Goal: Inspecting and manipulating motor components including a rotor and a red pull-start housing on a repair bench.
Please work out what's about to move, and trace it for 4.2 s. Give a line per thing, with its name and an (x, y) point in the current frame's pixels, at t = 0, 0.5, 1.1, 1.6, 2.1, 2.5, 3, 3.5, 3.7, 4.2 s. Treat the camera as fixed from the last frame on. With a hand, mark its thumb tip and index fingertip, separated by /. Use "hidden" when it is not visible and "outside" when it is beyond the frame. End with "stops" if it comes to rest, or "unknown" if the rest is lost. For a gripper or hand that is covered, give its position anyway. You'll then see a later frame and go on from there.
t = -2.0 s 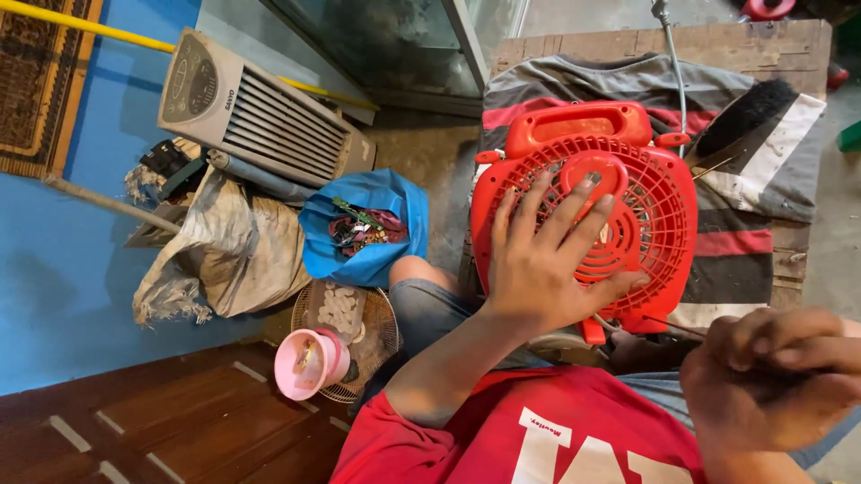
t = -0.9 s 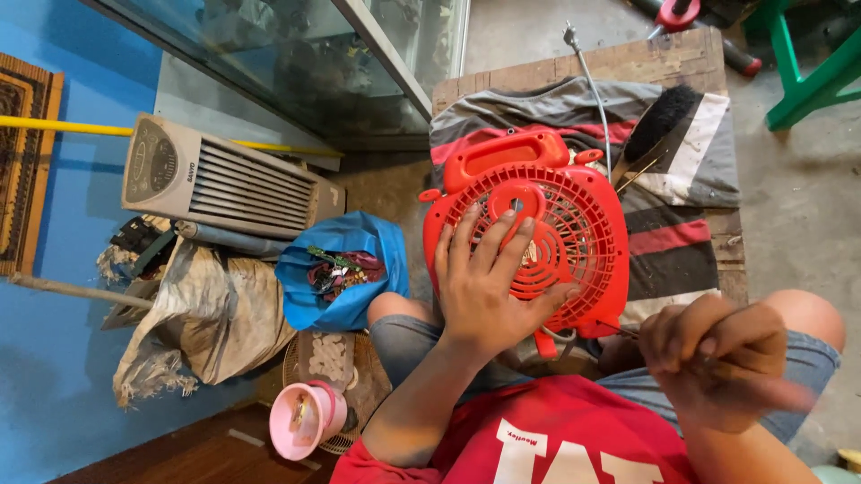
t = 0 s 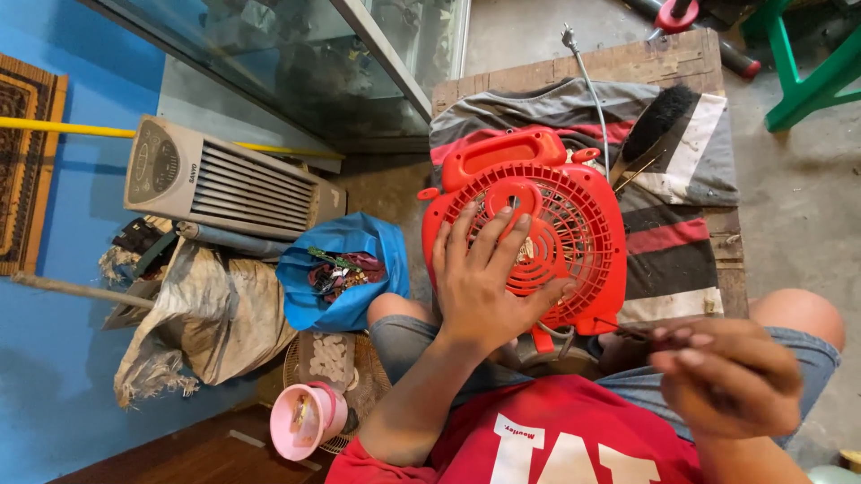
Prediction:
thin screwdriver with red handle: (651, 336) (621, 329) (621, 328) (621, 331) (610, 328) hidden hidden hidden (624, 324) (624, 324)
right hand: (658, 353)/(691, 354) (635, 363)/(637, 323) (613, 353)/(622, 337) (630, 381)/(637, 340) (618, 376)/(612, 339) (657, 359)/(630, 354) (670, 354)/(635, 341) (664, 353)/(636, 333) (640, 344)/(655, 324) (634, 340)/(647, 328)

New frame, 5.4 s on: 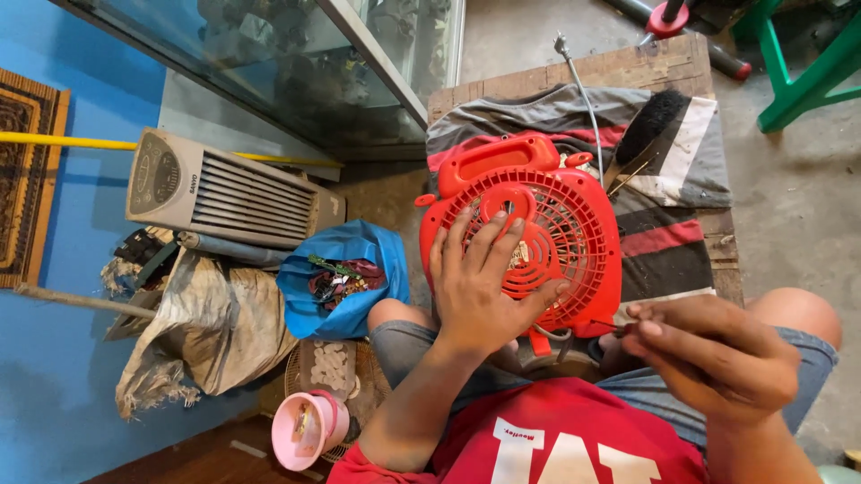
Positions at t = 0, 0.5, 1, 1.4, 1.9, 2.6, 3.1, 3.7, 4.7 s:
thin screwdriver with red handle: (618, 327) (625, 328) (629, 328) (612, 336) (615, 327) (623, 329) (622, 329) (637, 326) (634, 334)
right hand: (631, 346)/(650, 328) (637, 340)/(657, 338) (647, 339)/(673, 318) (598, 374)/(618, 349) (614, 361)/(628, 333) (636, 350)/(656, 324) (616, 350)/(642, 335) (645, 322)/(672, 325) (651, 393)/(665, 347)

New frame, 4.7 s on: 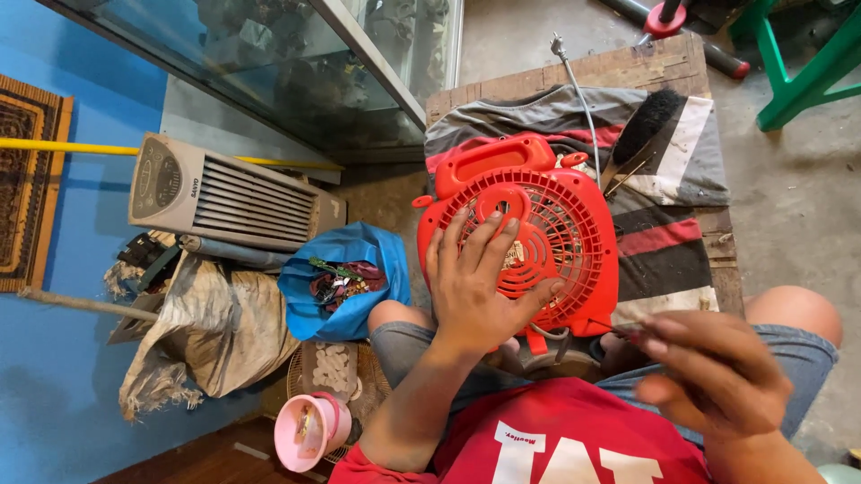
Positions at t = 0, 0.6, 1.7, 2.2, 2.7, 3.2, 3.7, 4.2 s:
thin screwdriver with red handle: (627, 332) (622, 326) (613, 325) (619, 325) (639, 333) (644, 341) (628, 335) hidden
right hand: (644, 391)/(657, 345) (630, 335)/(659, 328) (622, 355)/(634, 327) (635, 357)/(643, 335) (669, 376)/(681, 355) (669, 374)/(688, 364) (643, 362)/(654, 347) (676, 347)/(639, 344)

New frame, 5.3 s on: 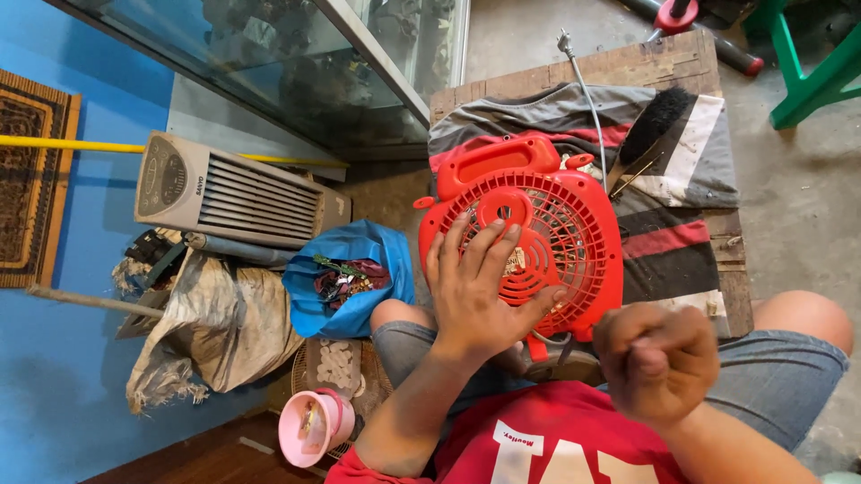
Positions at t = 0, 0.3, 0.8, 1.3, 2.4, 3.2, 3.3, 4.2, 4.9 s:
right hand: (647, 359)/(648, 352) (632, 328)/(648, 328) (658, 357)/(618, 357) (655, 331)/(622, 332) (625, 396)/(628, 418) (607, 361)/(632, 350) (621, 372)/(622, 353) (646, 360)/(647, 346) (646, 375)/(629, 349)

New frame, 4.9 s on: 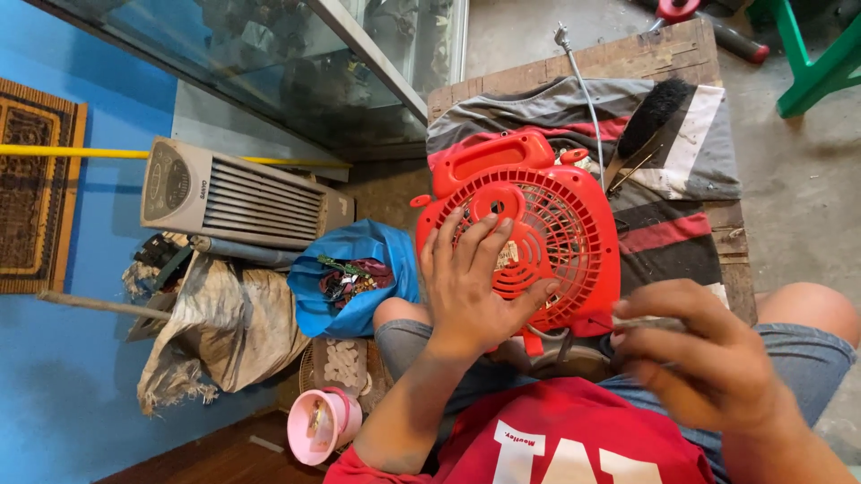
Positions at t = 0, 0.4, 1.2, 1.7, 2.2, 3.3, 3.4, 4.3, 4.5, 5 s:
right hand: (638, 367)/(622, 341) (643, 355)/(617, 341) (651, 332)/(692, 288) (621, 365)/(623, 347) (638, 348)/(650, 342) (638, 344)/(611, 334) (636, 351)/(615, 342) (643, 345)/(618, 345) (661, 379)/(653, 373) (634, 349)/(616, 376)

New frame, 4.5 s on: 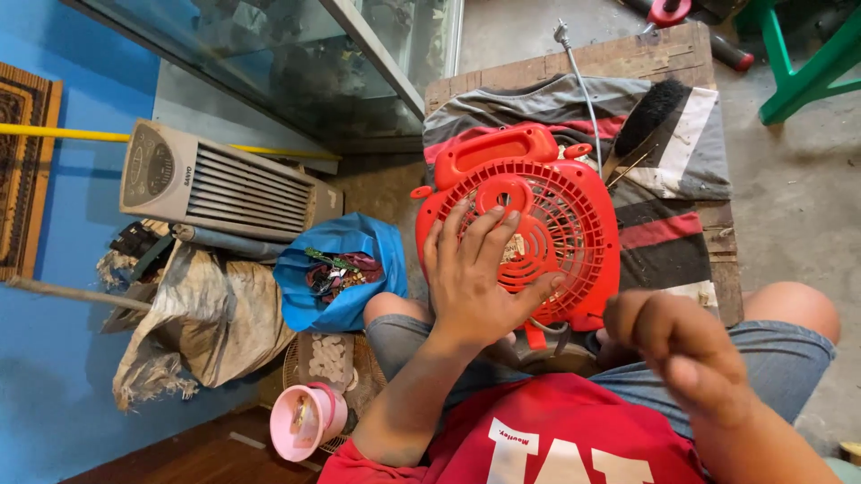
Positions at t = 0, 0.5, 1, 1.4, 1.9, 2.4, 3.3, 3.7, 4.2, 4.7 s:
thin screwdriver with red handle: hidden hidden hidden (646, 335) hidden hidden hidden (615, 330) (614, 329) (605, 330)
right hand: (677, 369)/(662, 365) (649, 339)/(624, 368) (665, 349)/(642, 358) (665, 347)/(698, 340) (591, 364)/(600, 344) (603, 364)/(605, 340) (639, 359)/(610, 331) (627, 361)/(640, 343) (615, 346)/(638, 333) (602, 371)/(611, 345)

